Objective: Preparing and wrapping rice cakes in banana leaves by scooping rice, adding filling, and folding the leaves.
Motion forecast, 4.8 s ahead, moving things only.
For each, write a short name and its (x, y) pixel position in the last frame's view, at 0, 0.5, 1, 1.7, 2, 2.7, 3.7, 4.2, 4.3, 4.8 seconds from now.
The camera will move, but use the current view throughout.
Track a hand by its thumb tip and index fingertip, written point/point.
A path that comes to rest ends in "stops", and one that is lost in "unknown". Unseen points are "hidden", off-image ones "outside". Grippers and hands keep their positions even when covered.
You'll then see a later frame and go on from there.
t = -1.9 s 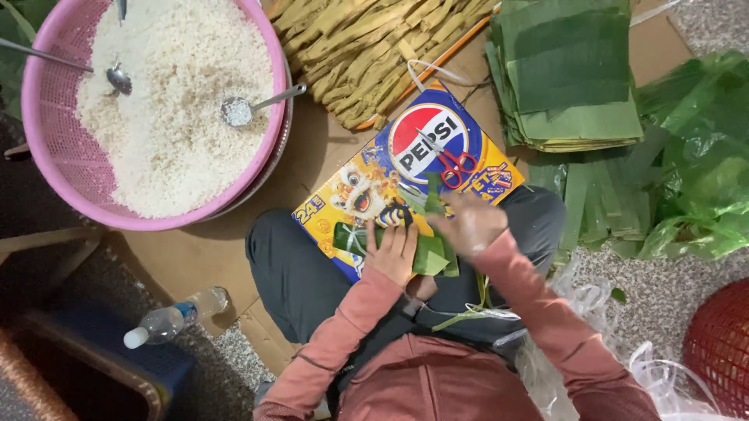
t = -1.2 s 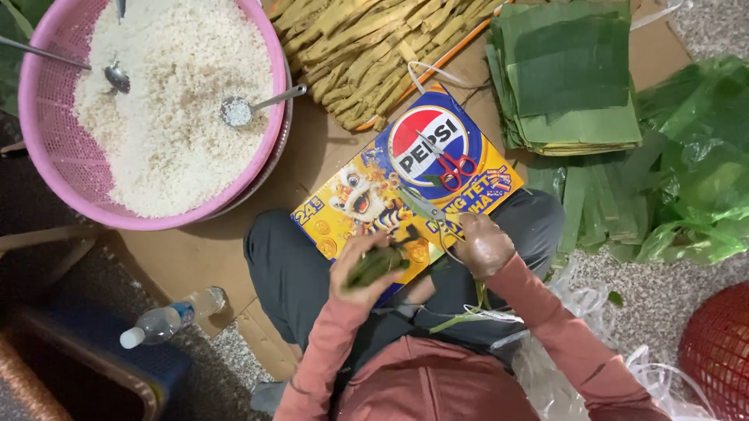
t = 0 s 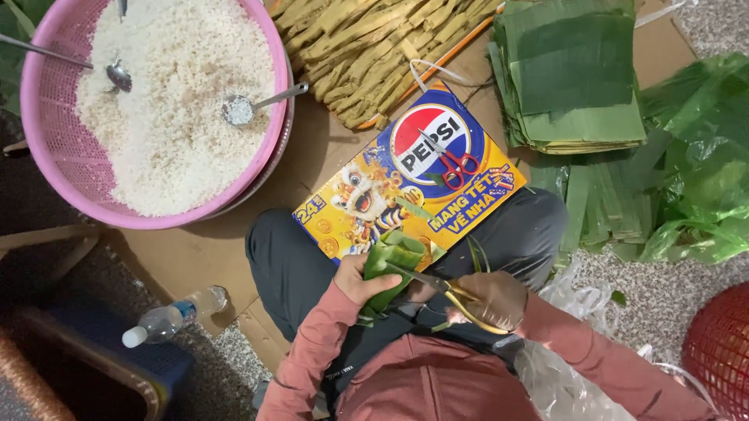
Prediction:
banana leaf rice cake roll: (389, 269) (400, 272) (369, 258) (374, 265) (360, 246) (378, 247) (389, 191) (383, 181) (380, 182) (370, 201)
gold-handled scissors: (447, 290) (444, 291) (446, 225) (450, 226) (438, 224) (442, 215) (383, 243) stops
trimmed banana leaf offcut: hidden hidden (401, 214) (408, 223) (403, 207) (405, 290) stops
left hand: (399, 286)/(395, 273) (411, 291)/(407, 282) (390, 277)/(383, 241) (395, 260)/(377, 243) (388, 250)/(366, 227) (398, 245)/(381, 217) (407, 223)/(399, 184) (390, 198)/(391, 177) (393, 200)/(390, 178) (376, 211)/(381, 188)
right hand: (447, 320)/(449, 296) (441, 316)/(464, 303) (452, 246)/(463, 244) (462, 248)/(481, 243) (463, 237)/(458, 223) (448, 250)/(457, 238) (409, 190)/(399, 183) (400, 158)/(405, 164) (393, 155)/(403, 164) (395, 208)/(406, 193)

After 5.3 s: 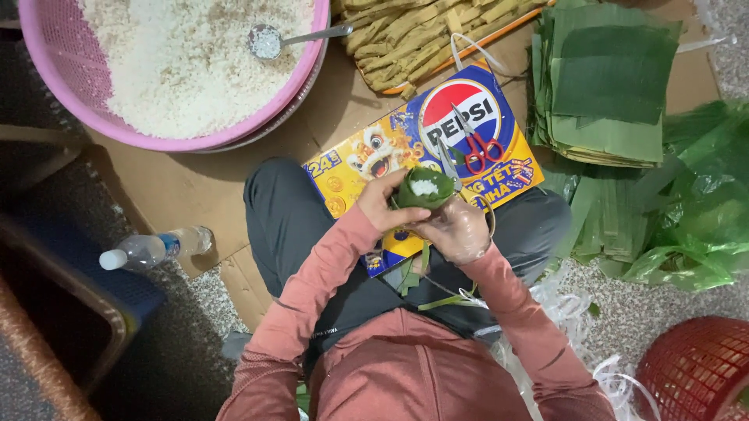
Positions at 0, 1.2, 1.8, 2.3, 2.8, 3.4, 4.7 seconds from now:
banana leaf rice cake roll: (424, 192) (411, 240) (409, 229) (368, 185) (387, 186) (372, 191) (427, 249)
long metal spoon: (295, 39) (295, 39) (306, 68) (409, 121) (439, 194) (411, 123) (307, 29)
left hand: (427, 220)/(426, 184) (428, 242)/(413, 216) (421, 233)/(406, 204) (393, 195)/(364, 175) (396, 199)/(379, 169) (384, 198)/(368, 162) (443, 249)/(436, 218)
right hand: (411, 225)/(423, 210) (390, 98)/(407, 76) (331, 67)/(328, 58) (453, 113)/(449, 110) (464, 226)/(464, 219) (455, 109)/(449, 110) (428, 246)/(437, 228)

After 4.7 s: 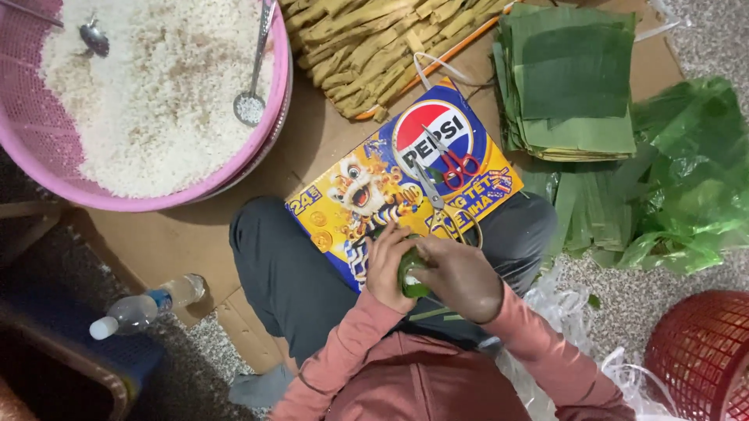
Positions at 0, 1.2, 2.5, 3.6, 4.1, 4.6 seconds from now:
banana leaf rice cake roll: (413, 274) (389, 244) (408, 265) (407, 274) (406, 269) (403, 279)
left hand: (430, 270)/(418, 242) (416, 268)/(408, 228) (421, 270)/(412, 238) (427, 271)/(418, 249) (411, 270)/(412, 247) (405, 279)/(415, 251)
right hand: (414, 272)/(420, 253) (426, 242)/(423, 225) (415, 255)/(402, 239) (415, 274)/(416, 249) (419, 272)/(418, 255) (416, 278)/(418, 258)

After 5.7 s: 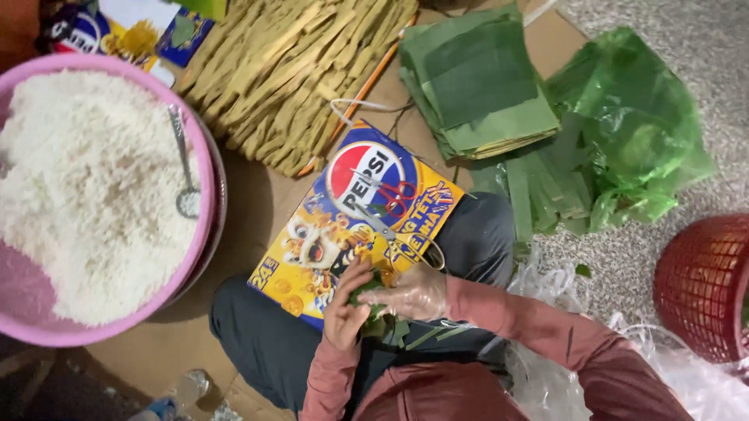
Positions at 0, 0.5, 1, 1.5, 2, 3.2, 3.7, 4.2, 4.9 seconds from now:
banana leaf rice cake roll: (369, 292) (354, 288) (356, 287) (356, 289) (355, 290) (364, 306) (363, 303) (366, 299) (358, 297)
banana leaf strip: hidden hidden (531, 178) (473, 224) (466, 228) (365, 299) (365, 290) (366, 298) (358, 295)
small bunch of banana leaf strips: hidden hidden (532, 182) (476, 227) (475, 253) (459, 245) stops
left hand: (369, 307)/(372, 276) (346, 297)/(342, 281) (350, 295)/(342, 283) (352, 296)/(342, 285) (355, 297)/(343, 285) (367, 302)/(355, 286) (370, 302)/(360, 289) (362, 311)/(360, 282) (367, 295)/(362, 282)
right hand: (388, 306)/(364, 299) (516, 197)/(521, 192) (527, 205)/(535, 210) (482, 254)/(500, 244) (479, 254)/(497, 248) (366, 323)/(361, 291) (360, 317)/(347, 287) (363, 302)/(356, 280) (402, 282)/(411, 256)

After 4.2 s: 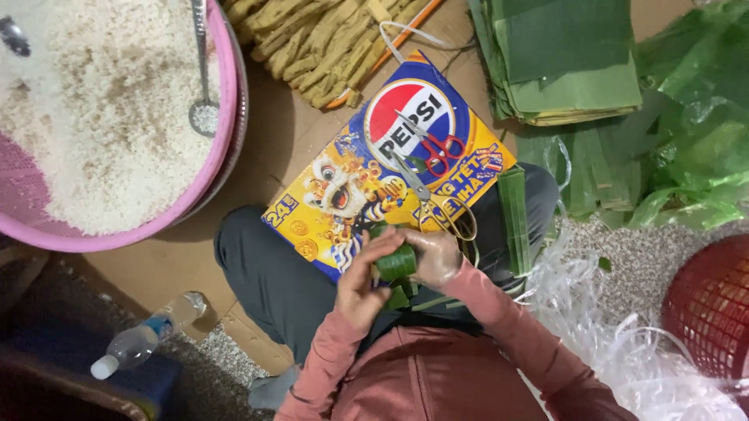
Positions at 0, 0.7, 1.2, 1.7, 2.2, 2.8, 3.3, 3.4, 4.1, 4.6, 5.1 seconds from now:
banana leaf rice cake roll: (394, 261) (386, 257) (382, 253) (389, 245) (382, 240) (396, 242) (390, 250) (388, 248) (388, 246) (385, 250) (389, 255)
banana leaf strip: (396, 260) (386, 255) (382, 252) hidden hidden hidden hidden hidden hidden hidden hidden
banana leaf strip: (515, 220) (515, 220) (516, 218) (407, 252) (380, 263) (385, 241) (377, 246) (377, 251) (382, 250) (384, 249) (389, 257)
white plastic tying string: (476, 294) (476, 294) (476, 294) (476, 294) (476, 294) (476, 294) (476, 294) (476, 294) (467, 295) (462, 296) (486, 269)
left hand: (390, 274)/(394, 244) (396, 256)/(392, 242) (397, 258)/(396, 240) (392, 268)/(401, 236) (385, 264)/(408, 229) (389, 269)/(411, 238) (373, 267)/(367, 190) (369, 257)/(340, 190) (420, 251)/(400, 224) (412, 263)/(398, 225) (411, 271)/(399, 233)
right hand: (388, 262)/(385, 239) (429, 246)/(443, 221) (505, 232)/(525, 232) (422, 265)/(422, 246) (392, 268)/(386, 253) (394, 284)/(381, 245) (395, 281)/(385, 242) (395, 278)/(384, 234) (393, 252)/(377, 228) (477, 304)/(476, 288) (504, 271)/(511, 244)

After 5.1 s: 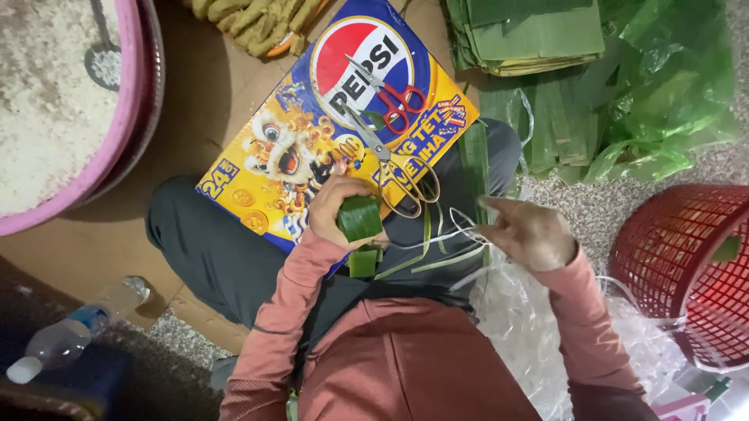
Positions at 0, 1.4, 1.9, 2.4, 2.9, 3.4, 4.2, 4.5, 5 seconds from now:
banana leaf rice cake roll: (359, 218) (368, 206) (377, 204) (397, 196) (388, 192) (381, 187) (360, 172) (361, 180) (359, 200)
banana leaf strip: (359, 216) (368, 205) (377, 203) (399, 194) (388, 190) (381, 185) (360, 170) (361, 178) hidden
white plastic tying string: (459, 232) (425, 230) (388, 225) (399, 208) (397, 203) (391, 210) (354, 201) (341, 214) (379, 180)
left hand: (384, 233)/(370, 193) (388, 214)/(377, 181) (395, 219)/(378, 164) (406, 187)/(393, 168) (403, 193)/(382, 171) (401, 198)/(377, 161) (367, 177)/(357, 162) (349, 191)/(359, 155) (376, 194)/(383, 167)
right hand: (478, 231)/(484, 204) (418, 255)/(417, 255) (427, 190)/(398, 190) (430, 244)/(429, 243) (376, 143)/(368, 135) (383, 206)/(383, 164) (393, 198)/(391, 187) (366, 226)/(344, 206) (362, 220)/(363, 214)

